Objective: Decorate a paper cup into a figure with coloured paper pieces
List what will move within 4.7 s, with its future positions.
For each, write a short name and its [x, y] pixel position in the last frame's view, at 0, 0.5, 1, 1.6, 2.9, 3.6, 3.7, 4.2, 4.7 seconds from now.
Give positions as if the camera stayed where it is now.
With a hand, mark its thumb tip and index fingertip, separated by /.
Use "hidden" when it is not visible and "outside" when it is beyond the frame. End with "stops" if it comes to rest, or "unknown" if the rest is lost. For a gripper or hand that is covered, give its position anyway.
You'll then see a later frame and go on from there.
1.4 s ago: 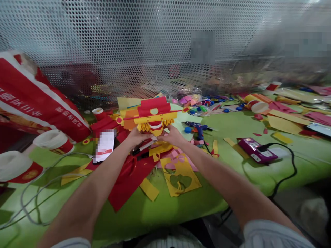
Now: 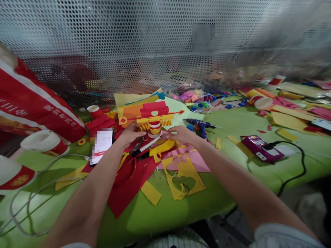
yellow paper sheet with cut-out holes: [183, 176] [183, 176] [183, 176] [183, 176] [183, 176] [183, 176] [185, 177] [174, 154] [167, 149]
right hand: [165, 137]/[167, 136] [184, 139]/[184, 141] [208, 136]/[209, 139] [221, 146]/[217, 143] [192, 150]/[188, 146] [182, 161]/[183, 161] [185, 158]/[186, 159] [179, 140]/[182, 141] [172, 157]/[173, 157]

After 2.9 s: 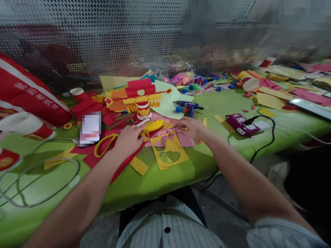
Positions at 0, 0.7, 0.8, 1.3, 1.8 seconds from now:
yellow paper sheet with cut-out holes: [169, 151] [169, 151] [169, 151] [156, 128] [150, 124]
left hand: [143, 136]/[143, 132] [148, 141]/[147, 139] [146, 141]/[146, 139] [153, 136]/[152, 132] [151, 137]/[151, 136]
right hand: [178, 129]/[175, 127] [169, 139]/[169, 140] [170, 136]/[172, 138] [163, 118]/[167, 119] [155, 132]/[158, 134]

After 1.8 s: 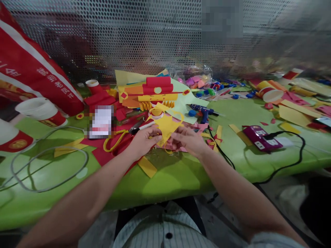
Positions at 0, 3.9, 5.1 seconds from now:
yellow paper sheet with cut-out holes: [167, 124] [218, 111] [218, 111]
scissors with red and yellow handles: [122, 139] [165, 135] [165, 135]
left hand: [163, 138]/[162, 137] [158, 144]/[164, 124] [153, 142]/[163, 122]
right hand: [170, 133]/[171, 135] [190, 119]/[191, 118] [189, 120]/[190, 115]

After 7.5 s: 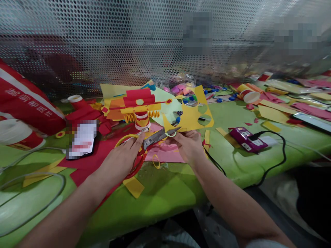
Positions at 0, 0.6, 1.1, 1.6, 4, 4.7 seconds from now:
yellow paper sheet with cut-out holes: [189, 115] [186, 114] [186, 115] [186, 115] [211, 128] [207, 120]
right hand: [171, 133]/[171, 130] [169, 133]/[175, 123] [169, 135]/[175, 125] [173, 132]/[173, 128] [177, 132]/[174, 127] [177, 134]/[176, 131]

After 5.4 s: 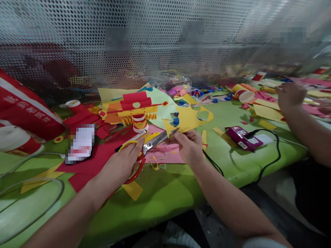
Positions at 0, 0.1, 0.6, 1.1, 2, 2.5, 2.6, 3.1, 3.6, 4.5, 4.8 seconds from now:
yellow paper sheet with cut-out holes: [188, 116] [188, 116] [178, 116] [172, 116] [173, 115] [175, 113] [176, 113] [178, 112] [178, 113] [174, 120] [169, 126]
right hand: [173, 133]/[170, 134] [173, 133]/[169, 135] [170, 133]/[170, 132] [170, 132]/[174, 125] [171, 133]/[174, 123] [170, 133]/[175, 124] [171, 133]/[175, 124] [171, 133]/[176, 125] [171, 133]/[176, 124] [171, 130]/[172, 132] [169, 132]/[170, 134]

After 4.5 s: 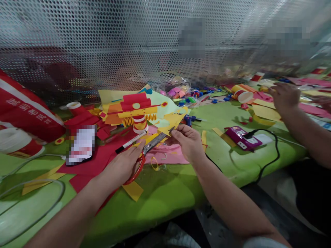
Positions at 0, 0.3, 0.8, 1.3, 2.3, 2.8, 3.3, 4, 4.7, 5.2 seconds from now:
yellow paper sheet with cut-out holes: [173, 121] [169, 126] [175, 120] [173, 120] [169, 123] [165, 128] [164, 129] [163, 130] [162, 136] [162, 136]
left hand: [136, 158]/[146, 142] [138, 159]/[147, 143] [141, 159]/[149, 145] [138, 159]/[147, 143] [131, 157]/[143, 141] [128, 154]/[141, 138] [126, 156]/[142, 138] [125, 157]/[143, 142] [126, 159]/[143, 143] [126, 160]/[144, 142]
right hand: [171, 130]/[171, 133] [169, 132]/[170, 135] [167, 134]/[169, 137] [168, 134]/[170, 136] [167, 136]/[170, 137] [168, 136]/[171, 137] [167, 139]/[169, 138] [168, 142]/[169, 141] stops

